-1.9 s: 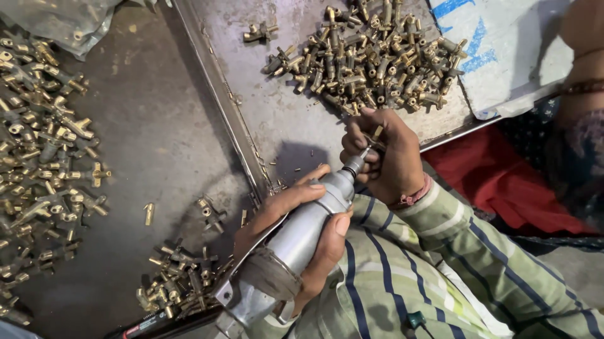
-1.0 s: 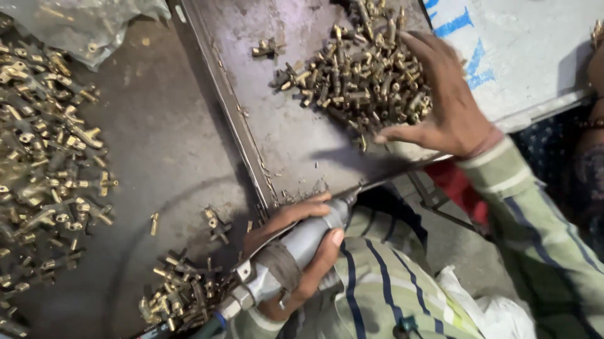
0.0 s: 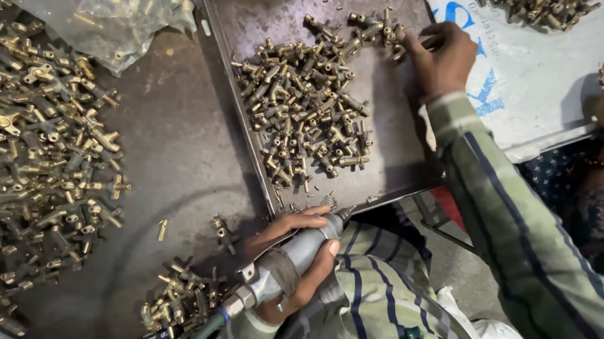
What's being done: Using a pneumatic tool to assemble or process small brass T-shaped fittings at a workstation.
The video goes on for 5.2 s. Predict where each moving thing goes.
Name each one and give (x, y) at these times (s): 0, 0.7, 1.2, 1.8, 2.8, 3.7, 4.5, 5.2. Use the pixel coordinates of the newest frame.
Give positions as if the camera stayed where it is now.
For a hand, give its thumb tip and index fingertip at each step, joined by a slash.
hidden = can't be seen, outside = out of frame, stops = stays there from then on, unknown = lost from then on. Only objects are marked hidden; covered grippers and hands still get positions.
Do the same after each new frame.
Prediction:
silver pneumatic screwdriver: (293, 258) (275, 251) (272, 250) (268, 237) (306, 264) (294, 252) (276, 229) (290, 243)
brass T-shaped fitting: hidden (365, 131) (360, 126) (374, 131) (378, 154) hidden hidden hidden
brass T-shaped fitting: hidden hidden hidden hidden hidden (359, 154) (378, 137) (377, 150)
left hand: (333, 245)/(323, 223) (314, 232)/(303, 212) (312, 230)/(301, 212) (311, 218)/(297, 192) (352, 242)/(335, 217) (335, 246)/(312, 218) (320, 214)/(307, 190) (337, 225)/(321, 194)
right hand: (405, 35)/(424, 35) (377, 128)/(381, 124) (366, 126)/(371, 117) (383, 102)/(367, 131) (364, 133)/(379, 160) (364, 160)/(363, 143) (387, 111)/(371, 136) (373, 123)/(371, 154)

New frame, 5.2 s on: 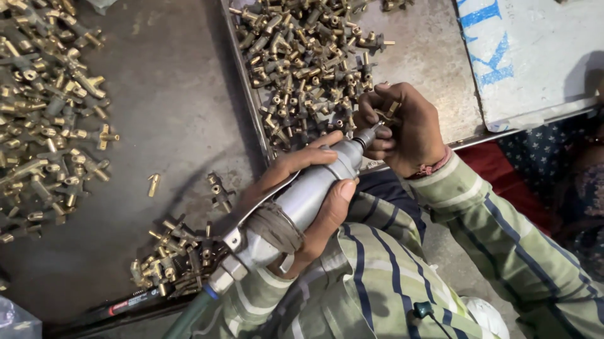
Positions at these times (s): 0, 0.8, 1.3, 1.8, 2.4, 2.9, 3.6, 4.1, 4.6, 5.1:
silver pneumatic screwdriver: (295, 205) (258, 190) (247, 196) (266, 198) (259, 200) (222, 210) (247, 225) (244, 223) (266, 225) (216, 200)
brass T-shaped fitting: (388, 115) (381, 108) (370, 109) hidden hidden hidden hidden hidden hidden hidden
brass T-shaped fitting: hidden hidden hidden hidden (349, 141) (341, 94) (340, 101) (342, 102) hidden hidden
left hand: (348, 188)/(332, 154) (287, 164)/(283, 139) (278, 168)/(274, 143) (297, 177)/(293, 154) (291, 182)/(284, 162) (263, 182)/(243, 151) (299, 200)/(266, 171) (296, 205)/(272, 180) (310, 216)/(292, 186) (268, 182)/(249, 158)
right hand: (386, 85)/(381, 119) (379, 72)/(371, 111) (363, 78)/(361, 112) (365, 81)/(339, 51) (371, 147)/(363, 141) (341, 57)/(330, 95) (326, 68)/(335, 110) (324, 75)/(337, 108) (300, 74)/(294, 60) (328, 49)/(320, 51)

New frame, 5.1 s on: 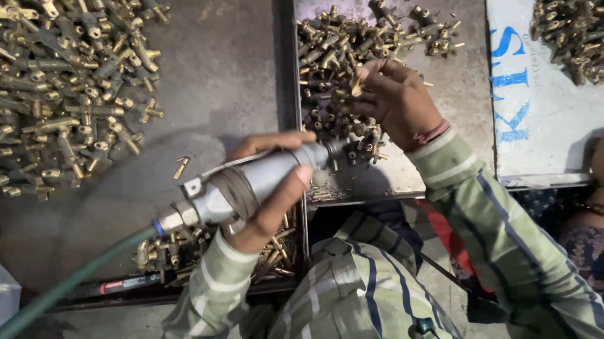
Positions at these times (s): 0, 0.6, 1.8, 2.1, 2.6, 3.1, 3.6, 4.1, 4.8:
silver pneumatic screwdriver: (255, 181) (269, 162) (284, 182) (291, 184) (252, 180) (285, 176) (280, 178) (298, 191) (287, 197)
brass T-shaped fitting: (357, 88) (387, 87) hidden hidden hidden hidden hidden hidden hidden
brass T-shaped fitting: hidden hidden hidden hidden (364, 112) (399, 102) (393, 108) stops
left hand: (306, 175)/(293, 149) (323, 147)/(311, 119) (337, 167)/(327, 135) (335, 176)/(328, 150) (300, 161)/(292, 135) (343, 159)/(332, 128) (334, 164)/(324, 133) (351, 177)/(340, 144) (343, 175)/(328, 143)
right hand: (370, 73)/(362, 73) (398, 62)/(383, 90) (366, 88)/(359, 89) (376, 80)/(367, 67) (369, 103)/(364, 103) (404, 64)/(386, 105) (389, 79)/(385, 112) (383, 81)/(377, 116) (384, 81)/(381, 114)

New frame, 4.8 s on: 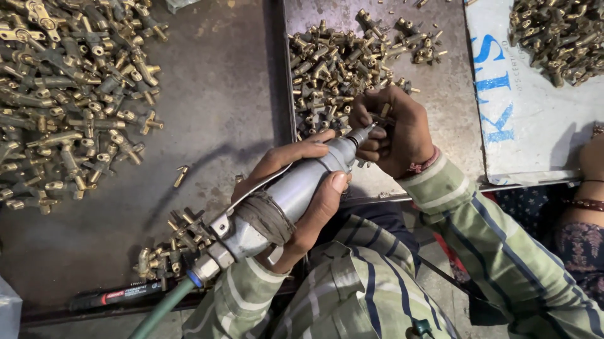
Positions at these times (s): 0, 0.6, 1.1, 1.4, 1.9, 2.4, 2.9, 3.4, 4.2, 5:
silver pneumatic screwdriver: (284, 202) (255, 171) (257, 174) (258, 195) (279, 201) (283, 195) (277, 217) (256, 192) (299, 212) (316, 237)
brass T-shaped fitting: hidden hidden hidden hidden hidden hidden hidden (373, 108) (388, 115) hidden
left hand: (338, 179)/(323, 149) (289, 146)/(287, 126) (289, 152)/(286, 130) (316, 172)/(301, 138) (338, 180)/(321, 145) (333, 182)/(322, 151) (320, 213)/(316, 188) (308, 174)/(296, 144) (351, 199)/(332, 170) (354, 238)/(353, 204)
right hand: (376, 89)/(374, 120) (382, 87)/(375, 118) (368, 87)/(362, 119) (373, 84)/(369, 118) (373, 93)/(374, 123) (360, 97)/(359, 123) (336, 174)/(323, 162) (383, 91)/(373, 109) (381, 85)/(379, 124) (396, 51)/(368, 46)

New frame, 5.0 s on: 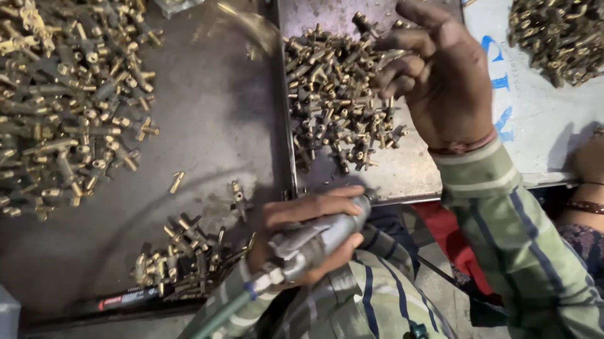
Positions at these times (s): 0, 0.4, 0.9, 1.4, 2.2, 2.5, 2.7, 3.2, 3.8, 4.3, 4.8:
silver pneumatic screwdriver: (316, 241) (316, 244) (257, 220) (285, 212) (325, 261) (327, 259) (312, 247) (318, 251) (262, 220) (292, 210) (304, 236)
brass T-shaped fitting: hidden hidden (371, 118) (382, 121) (484, 97) (500, 93) (509, 91) (534, 117) stops
brass T-shaped fitting: hidden hidden hidden hidden hidden hidden hidden hidden (360, 121) (386, 132) (384, 136)
left hand: (354, 242)/(353, 208) (359, 248)/(344, 216) (307, 202)/(299, 175) (337, 192)/(322, 160) (366, 259)/(364, 236) (364, 256)/(363, 229) (354, 248)/(345, 218) (359, 251)/(345, 222) (313, 203)/(305, 174) (346, 194)/(333, 162) (353, 225)/(348, 193)
right hand: (397, 54)/(368, 48) (330, 161)/(310, 143) (383, 102)/(369, 111) (383, 87)/(373, 129) (337, 105)/(337, 128) (410, 95)/(417, 95) (507, 97)/(509, 95) (312, 164)/(311, 144) (379, 113)/(365, 118) (385, 109)/(375, 134) (373, 109)/(379, 143)

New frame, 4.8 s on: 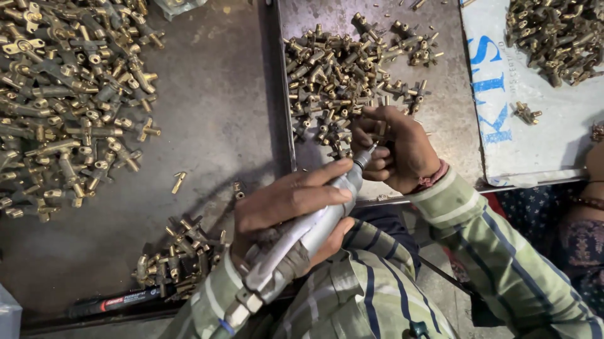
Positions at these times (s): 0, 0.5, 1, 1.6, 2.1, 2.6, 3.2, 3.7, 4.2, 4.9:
silver pneumatic screwdriver: (300, 235) (302, 246) (288, 233) (276, 240) (265, 218) (285, 220) (268, 199) (289, 214) (291, 228) (285, 217)
brass T-shaped fitting: hidden hidden hidden hidden (375, 126) (389, 138) (386, 143) hidden hidden hidden
left hand: (349, 224)/(343, 192) (345, 229)/(351, 204) (336, 223)/(332, 195) (324, 236)/(310, 209) (322, 197)/(309, 167) (343, 203)/(330, 171) (302, 177)/(300, 155) (333, 204)/(331, 183) (341, 228)/(338, 207) (341, 199)/(330, 166)
right hand: (369, 108)/(376, 142) (361, 116)/(374, 140) (349, 125)/(359, 141) (306, 148)/(298, 133) (384, 96)/(365, 124) (384, 114)/(379, 141) (385, 113)/(377, 142) (379, 92)/(362, 78) (345, 190)/(333, 171) (393, 109)/(378, 136)

